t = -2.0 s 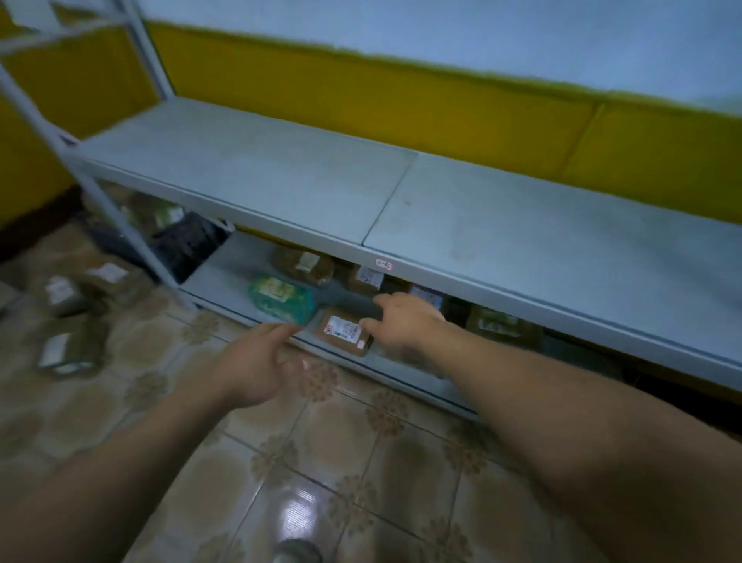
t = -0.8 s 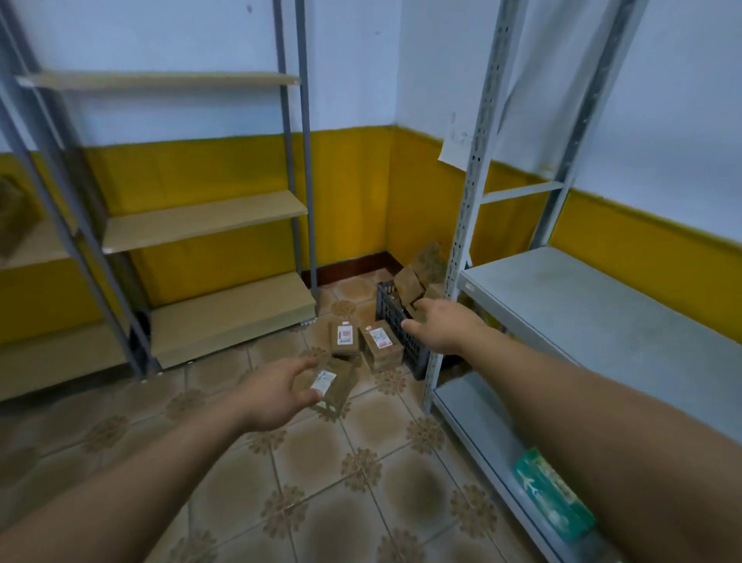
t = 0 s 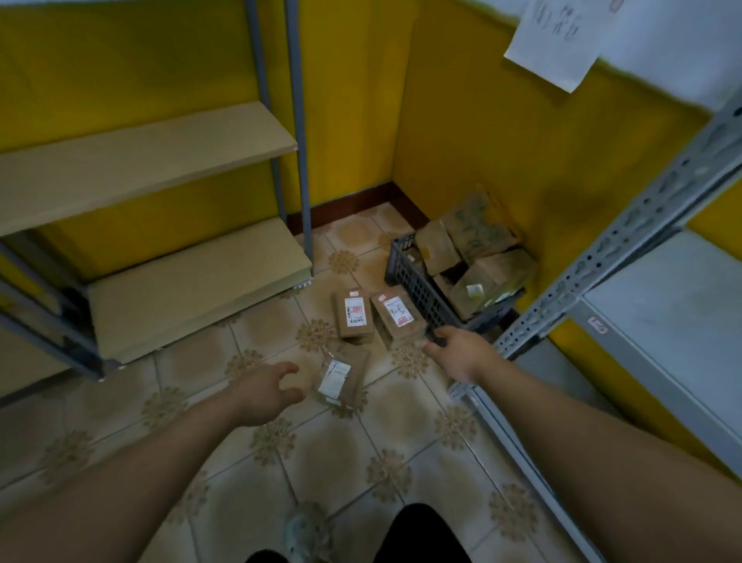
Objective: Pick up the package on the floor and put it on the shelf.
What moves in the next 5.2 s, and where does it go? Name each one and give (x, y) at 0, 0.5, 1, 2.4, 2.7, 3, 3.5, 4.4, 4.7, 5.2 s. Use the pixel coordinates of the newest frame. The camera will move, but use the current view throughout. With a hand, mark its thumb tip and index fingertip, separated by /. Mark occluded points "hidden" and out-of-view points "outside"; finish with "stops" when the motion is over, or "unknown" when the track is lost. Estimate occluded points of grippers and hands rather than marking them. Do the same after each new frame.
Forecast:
large taped brown box: (341, 375) (341, 375) (341, 375) (339, 263) (359, 213) (486, 303) hidden hidden outside (641, 503)
left hand: (306, 386)/(297, 362) (322, 332)/(313, 326) (326, 354)/(325, 345) (311, 270)/(314, 225) (329, 220)/(332, 152) (430, 279)/(455, 148) unknown
right hand: (422, 341)/(435, 331) (398, 302)/(406, 306) (366, 345)/(376, 339) (363, 263)/(403, 257) (391, 218)/(464, 203) (560, 328)/outside unknown

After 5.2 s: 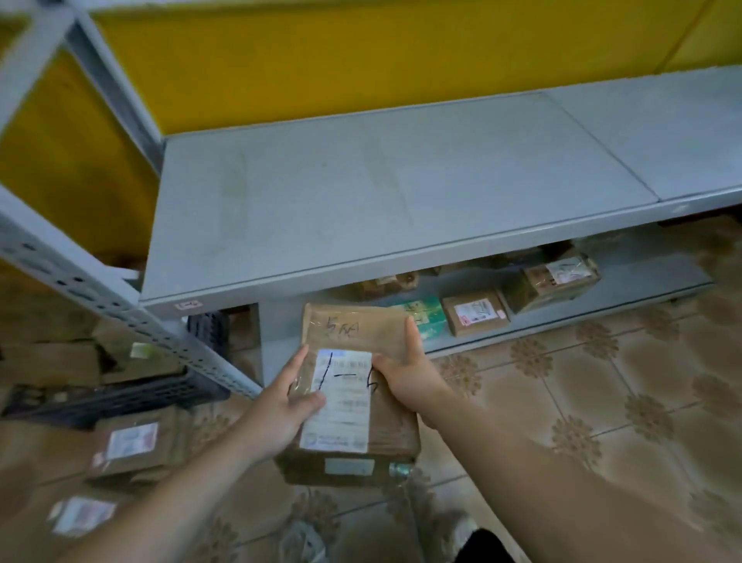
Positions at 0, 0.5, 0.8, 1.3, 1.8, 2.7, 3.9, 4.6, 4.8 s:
large taped brown box: (354, 389) (321, 354) (317, 338) (312, 325) (303, 317) (295, 290) (300, 293) stops
left hand: (323, 389)/(306, 339) (305, 360)/(292, 336) (302, 345)/(292, 325) (302, 332)/(290, 317) (317, 338)/(310, 310) (306, 306)/(300, 283) (275, 444)/(261, 410) outside outside
right hand: (373, 348)/(405, 316) (330, 340)/(343, 311) (326, 329)/(343, 304) (324, 320)/(338, 305) (336, 357)/(341, 332) (332, 353)/(339, 328) (304, 440)/(316, 403) outside/(67, 542) outside/(28, 556)

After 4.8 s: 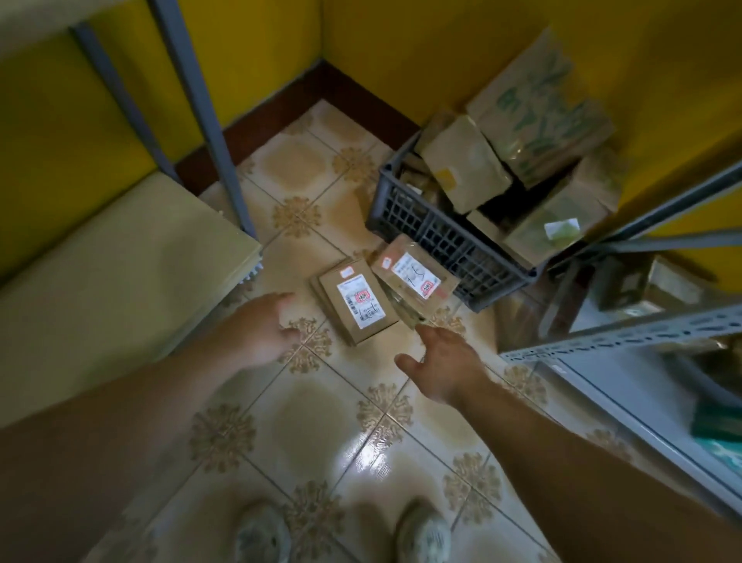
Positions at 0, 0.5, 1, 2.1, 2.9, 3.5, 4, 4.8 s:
flat cardboard mailer with small red sticker: (357, 301) (357, 301) (358, 302) (303, 297) (302, 293) (321, 14) hidden hidden
flat cardboard mailer with white label: hidden hidden hidden (353, 301) (352, 292) (499, 16) hidden hidden
left hand: (304, 330)/(293, 290) (337, 291)/(319, 273) (345, 287)/(337, 276) (288, 318)/(272, 291) (285, 310)/(276, 286) (250, 36)/outside unknown
right hand: (397, 352)/(418, 321) (393, 305)/(404, 297) (377, 317)/(393, 311) (358, 313)/(379, 300) (365, 300)/(372, 302) (533, 62)/(546, 75) unknown

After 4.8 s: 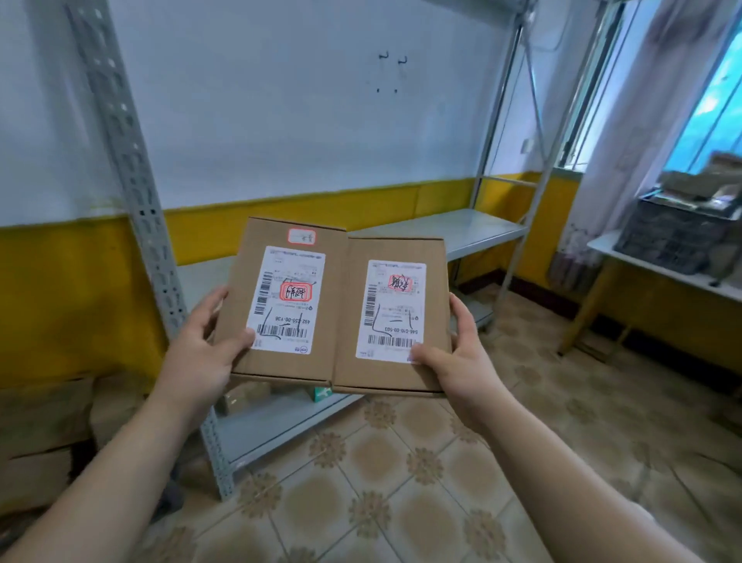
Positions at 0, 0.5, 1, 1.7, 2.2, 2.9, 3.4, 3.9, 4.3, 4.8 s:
flat cardboard mailer with small red sticker: (284, 301) (406, 292) (447, 259) (494, 246) (508, 229) (517, 257) (486, 282) (455, 320) stops
flat cardboard mailer with white label: (392, 313) (488, 300) (509, 267) (537, 246) (544, 232) (538, 250) (499, 275) (466, 304) stops
left hand: (250, 328)/(227, 281) (371, 310)/(358, 273) (424, 273)/(414, 251) (474, 258)/(462, 241) (491, 241)/(483, 228) (511, 266)/(498, 259) (482, 287)/(469, 283) (449, 324)/(438, 318) (456, 323)/(439, 320) (456, 322)/(442, 315)
right hand: (411, 351)/(443, 294) (507, 318)/(538, 277) (523, 274)/(546, 250) (550, 248)/(562, 231) (553, 234)/(562, 219) (546, 250)/(543, 239) (505, 274)/(500, 266) (471, 303)/(470, 295) (467, 310)/(464, 303) (467, 311)/(461, 306)

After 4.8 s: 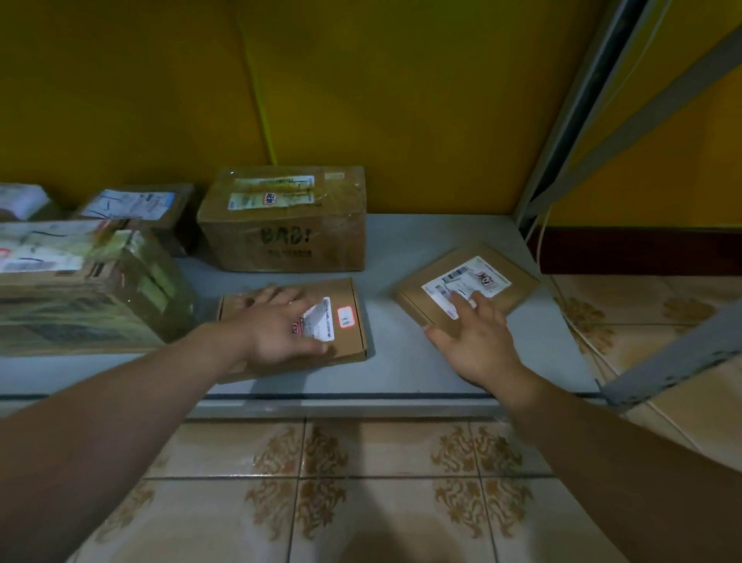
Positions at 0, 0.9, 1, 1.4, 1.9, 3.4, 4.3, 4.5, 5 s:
flat cardboard mailer with white label: (466, 290) (445, 238) (445, 235) (440, 224) (440, 224) hidden hidden hidden hidden
right hand: (430, 324)/(454, 291) (406, 258)/(420, 237) (406, 255)/(419, 235) (405, 262)/(428, 234) outside/(358, 7) unknown

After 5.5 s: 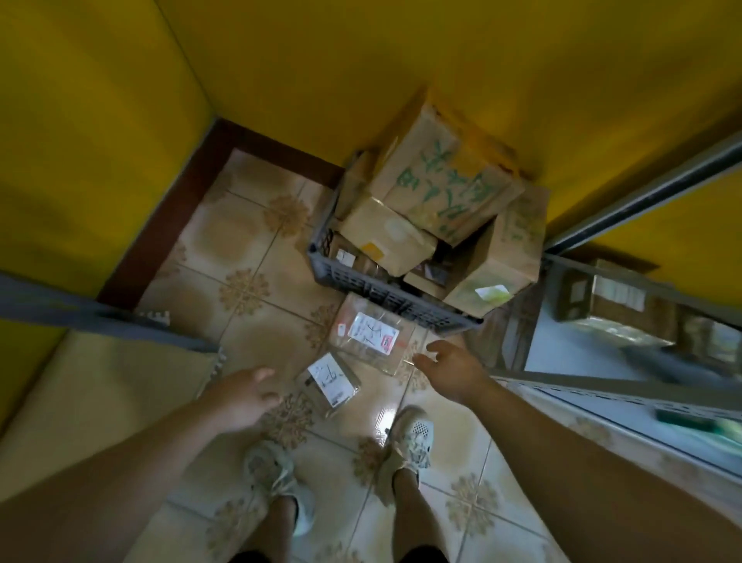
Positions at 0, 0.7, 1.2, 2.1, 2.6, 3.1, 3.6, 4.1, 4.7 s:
taped cardboard box marked 1-5: (373, 334) (367, 334) (372, 333) (385, 391) hidden hidden hidden hidden hidden
left hand: (283, 389)/(274, 363) (321, 370)/(311, 365) (346, 333)/(340, 330) (311, 363)/(301, 340) unknown
right hand: (412, 354)/(427, 346) (382, 335)/(389, 309) (385, 339)/(412, 324) (439, 451)/(488, 435) unknown

